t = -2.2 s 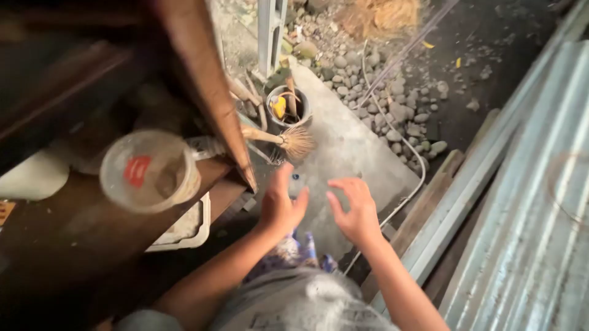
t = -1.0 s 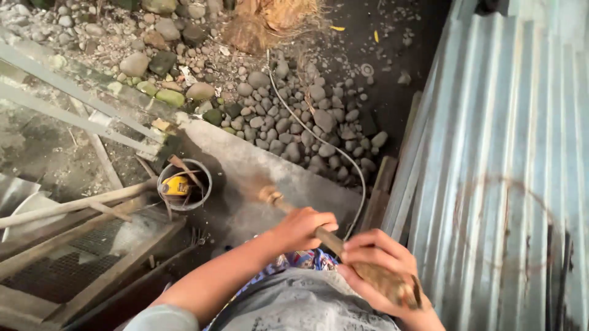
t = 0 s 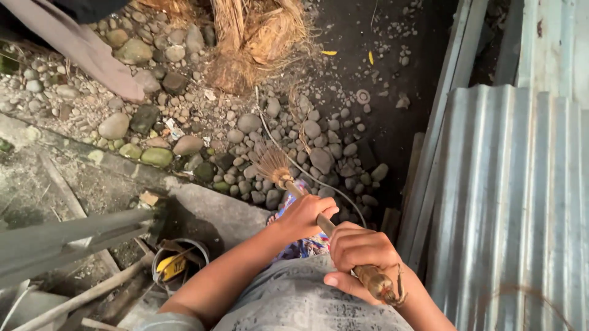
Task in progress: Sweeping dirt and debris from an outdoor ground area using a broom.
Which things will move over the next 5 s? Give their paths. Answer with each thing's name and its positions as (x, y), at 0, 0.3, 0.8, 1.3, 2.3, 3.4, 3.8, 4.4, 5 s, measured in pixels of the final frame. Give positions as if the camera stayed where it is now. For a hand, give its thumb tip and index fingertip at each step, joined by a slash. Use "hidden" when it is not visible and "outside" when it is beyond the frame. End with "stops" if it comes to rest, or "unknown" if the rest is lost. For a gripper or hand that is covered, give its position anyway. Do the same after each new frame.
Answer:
stick broom with wooden handle: (302, 197) (296, 133) (308, 52) outside outside outside outside outside outside
left hand: (336, 212)/(327, 213) (323, 158)/(317, 159) (325, 84)/(319, 85) (355, 33)/(352, 33) outside outside outside outside outside
right hand: (323, 279)/(350, 275) (315, 191)/(336, 189) (329, 78)/(341, 82) outside/(379, 2) outside outside outside outside outside

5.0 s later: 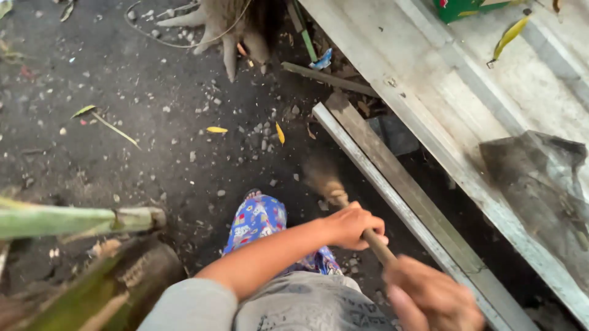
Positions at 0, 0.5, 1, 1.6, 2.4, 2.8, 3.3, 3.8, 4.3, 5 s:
stick broom with wooden handle: (359, 223) (279, 137) (263, 96) (233, 82) outside outside outside (64, 6) outside outside
left hand: (379, 240)/(375, 235) (320, 175)/(325, 164) (294, 135)/(292, 131) (266, 118)/(262, 112) outside outside outside (139, 40)/(136, 40) outside outside
right hand: (394, 282)/(401, 293) (375, 174)/(383, 189) (279, 116)/(292, 123) (246, 77)/(254, 84) outside outside outside outside outside outside

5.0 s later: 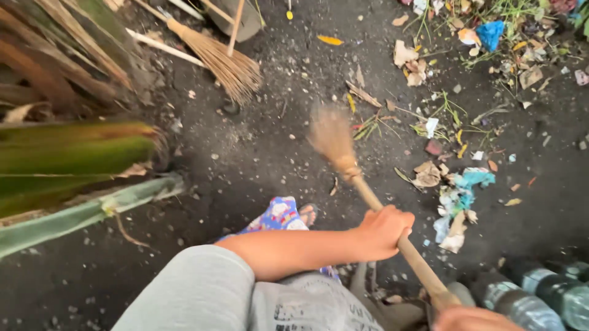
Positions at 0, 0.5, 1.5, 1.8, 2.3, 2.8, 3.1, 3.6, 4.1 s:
stick broom with wooden handle: (373, 202) (429, 175) (435, 4) outside outside (416, 206) (394, 221) (477, 191) (491, 158)
left hand: (403, 239)/(405, 232) (442, 198)/(443, 193) (459, 49)/(453, 48) (464, 34)/(460, 27) (467, 30)/(464, 30) (394, 239)/(400, 242) (353, 228)/(356, 239) (425, 219)/(436, 227) (446, 183)/(444, 183)
right hand: outside (492, 227)/(511, 248) (456, 4)/(476, 2) outside outside (391, 300)/(402, 321) (381, 249)/(373, 252) (470, 259)/(485, 273) (485, 209)/(496, 212)

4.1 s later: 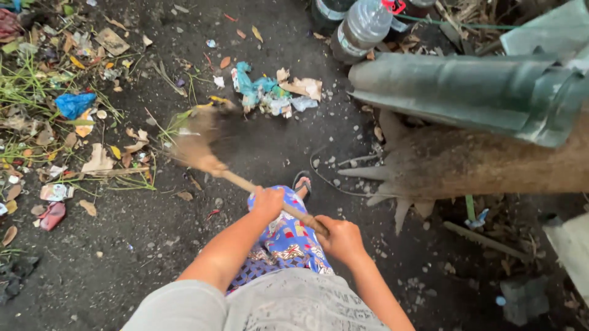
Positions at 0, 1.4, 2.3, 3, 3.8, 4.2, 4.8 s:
stick broom with wooden handle: (248, 187) (332, 29) outside outside (122, 26) outside outside
left hand: (280, 198)/(280, 198) (368, 56)/(372, 48) outside outside (147, 34)/(142, 39) outside outside
right hand: (317, 234)/(316, 218) (436, 29)/(435, 4) outside outside outside outside outside

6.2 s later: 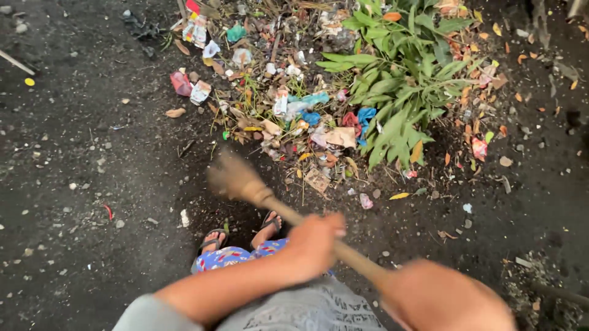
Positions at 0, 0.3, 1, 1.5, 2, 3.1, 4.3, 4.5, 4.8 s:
stick broom with wooden handle: (299, 221) (305, 157) (277, 155) (178, 76) outside (182, 112) outside (143, 287) outside
left hand: (332, 251)/(338, 233) (326, 166)/(328, 165) (319, 177)/(316, 169) (232, 98)/(232, 98) (166, 61)/(163, 42) (200, 171)/(212, 167) outside (120, 297)/(123, 294) outside
right hand: (340, 280)/(370, 286) (326, 258)/(338, 252) (355, 297)/(361, 276) (164, 132)/(168, 119) outside (110, 118)/(124, 164) outside outside outside

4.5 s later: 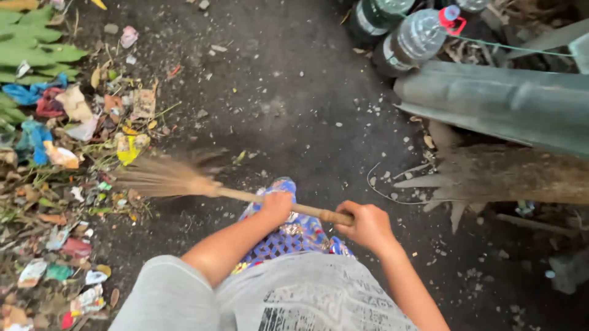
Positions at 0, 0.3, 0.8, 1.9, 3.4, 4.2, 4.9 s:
stick broom with wooden handle: (250, 197) (270, 154) (254, 113) outside outside outside outside
left hand: (287, 203)/(286, 203) (314, 165)/(313, 163) (288, 124)/(287, 124) outside outside outside outside
right hand: (341, 226)/(341, 212) (391, 181)/(387, 165) (330, 121)/(332, 118) outside outside outside outside

